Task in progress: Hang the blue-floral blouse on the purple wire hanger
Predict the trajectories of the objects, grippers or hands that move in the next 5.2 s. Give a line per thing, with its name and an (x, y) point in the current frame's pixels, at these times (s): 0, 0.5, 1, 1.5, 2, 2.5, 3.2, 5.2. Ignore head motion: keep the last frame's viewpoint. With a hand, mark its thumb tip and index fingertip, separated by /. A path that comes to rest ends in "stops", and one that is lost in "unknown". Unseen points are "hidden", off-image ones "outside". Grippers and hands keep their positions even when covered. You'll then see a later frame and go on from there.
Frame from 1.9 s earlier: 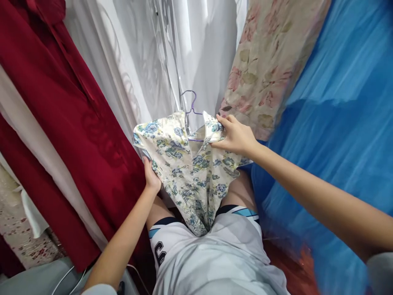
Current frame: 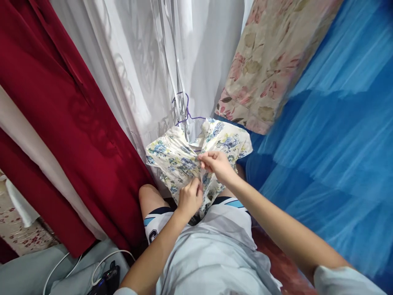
blue-floral blouse: (196, 164) (195, 163) (196, 167) (203, 167) (208, 182) (207, 198) (183, 173) hidden
left hand: (200, 187)/(203, 187) (200, 166)/(200, 161) (169, 123)/(169, 127) (169, 158)/(173, 167) (211, 162)/(212, 166) (194, 191)/(191, 196) (158, 138)/(158, 139) unknown
right hand: (198, 156)/(201, 164) (196, 126)/(198, 133) (194, 146)/(198, 150) (207, 164)/(209, 168) (212, 179)/(209, 176) (211, 180)/(207, 179) (203, 152)/(199, 153) (254, 249)/(212, 178)

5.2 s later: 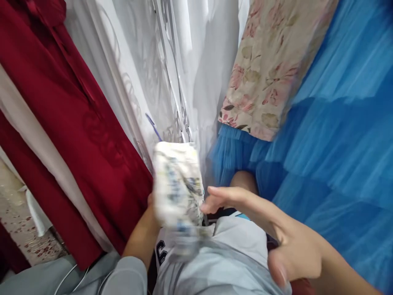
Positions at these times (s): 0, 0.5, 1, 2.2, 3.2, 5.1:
blue-floral blouse: hidden hidden (184, 183) (187, 174) (186, 177) (202, 178)
purple wire hanger: hidden hidden (187, 146) (179, 145) stops
right hand: (256, 268)/(212, 190) (216, 201)/(205, 199) (195, 191)/(198, 194) (188, 175)/(192, 184) (184, 151)/(189, 156) unknown

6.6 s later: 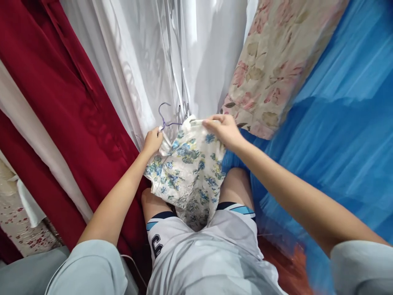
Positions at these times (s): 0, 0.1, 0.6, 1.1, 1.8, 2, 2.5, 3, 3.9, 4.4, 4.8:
blue-floral blouse: (189, 170) (186, 174) (147, 206) (193, 162) (195, 166) (194, 169) (201, 169) (199, 164) (200, 170) (198, 165) (209, 172)
purple wire hanger: (171, 131) (164, 133) (155, 155) (191, 126) (195, 137) stops
left hand: (160, 134)/(160, 137) (160, 135)/(159, 138) (174, 139)/(175, 148) (162, 152)/(172, 147) (192, 196)/(188, 189) (186, 198)/(178, 189) (201, 205)/(204, 207) (204, 170)/(205, 163) (192, 139)/(192, 143) (146, 136)/(148, 138) (173, 170)/(173, 174)
right hand: (203, 122)/(205, 130) (194, 128)/(194, 138) (189, 178)/(189, 143) (215, 148)/(214, 121) (196, 184)/(200, 195) (199, 186)/(200, 196) (197, 177)/(197, 188) (203, 131)/(200, 139) (193, 139)/(196, 147) (197, 155)/(201, 159) (210, 179)/(212, 183)

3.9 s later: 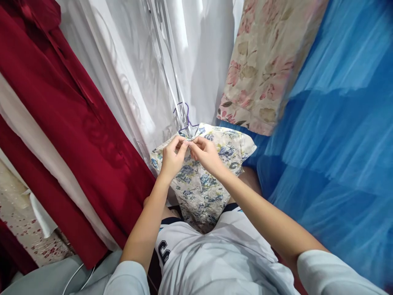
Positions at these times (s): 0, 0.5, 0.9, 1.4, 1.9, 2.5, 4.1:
blue-floral blouse: (200, 172) (198, 166) (211, 173) (241, 182) (221, 218) (197, 188) (199, 174)
left hand: (189, 142)/(190, 146) (146, 142)/(148, 144) (175, 174)/(176, 177) (225, 188)/(226, 190) unknown
right hand: (189, 142)/(194, 149) (197, 157)/(201, 160) (213, 180)/(215, 183) unknown

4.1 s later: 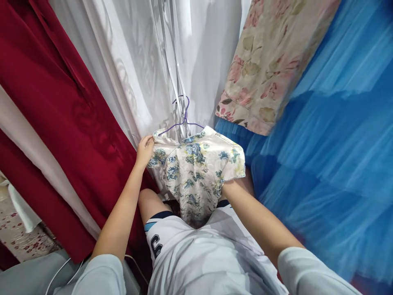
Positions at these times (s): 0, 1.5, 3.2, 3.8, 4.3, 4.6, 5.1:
blue-floral blouse: (195, 170) hidden (183, 171) (186, 172) (186, 170) stops

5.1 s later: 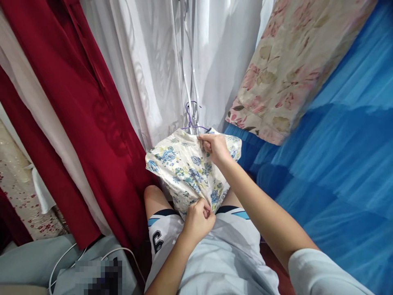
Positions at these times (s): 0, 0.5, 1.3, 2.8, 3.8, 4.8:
blue-floral blouse: (193, 170) (197, 178) (198, 181) (208, 174) (191, 171) (198, 176)
purple wire hanger: (193, 131) (193, 131) (193, 131) (193, 131) (185, 134) (187, 139)
left hand: (209, 214)/(209, 215) (194, 143)/(196, 137) (155, 178)/(156, 176) (188, 174)/(183, 182) (152, 145)/(153, 136) (158, 151)/(160, 148)
right hand: (199, 139)/(200, 143) (201, 141)/(205, 147) (202, 173)/(206, 180) (215, 135)/(215, 132) (212, 146)/(202, 146) (211, 140)/(207, 143)

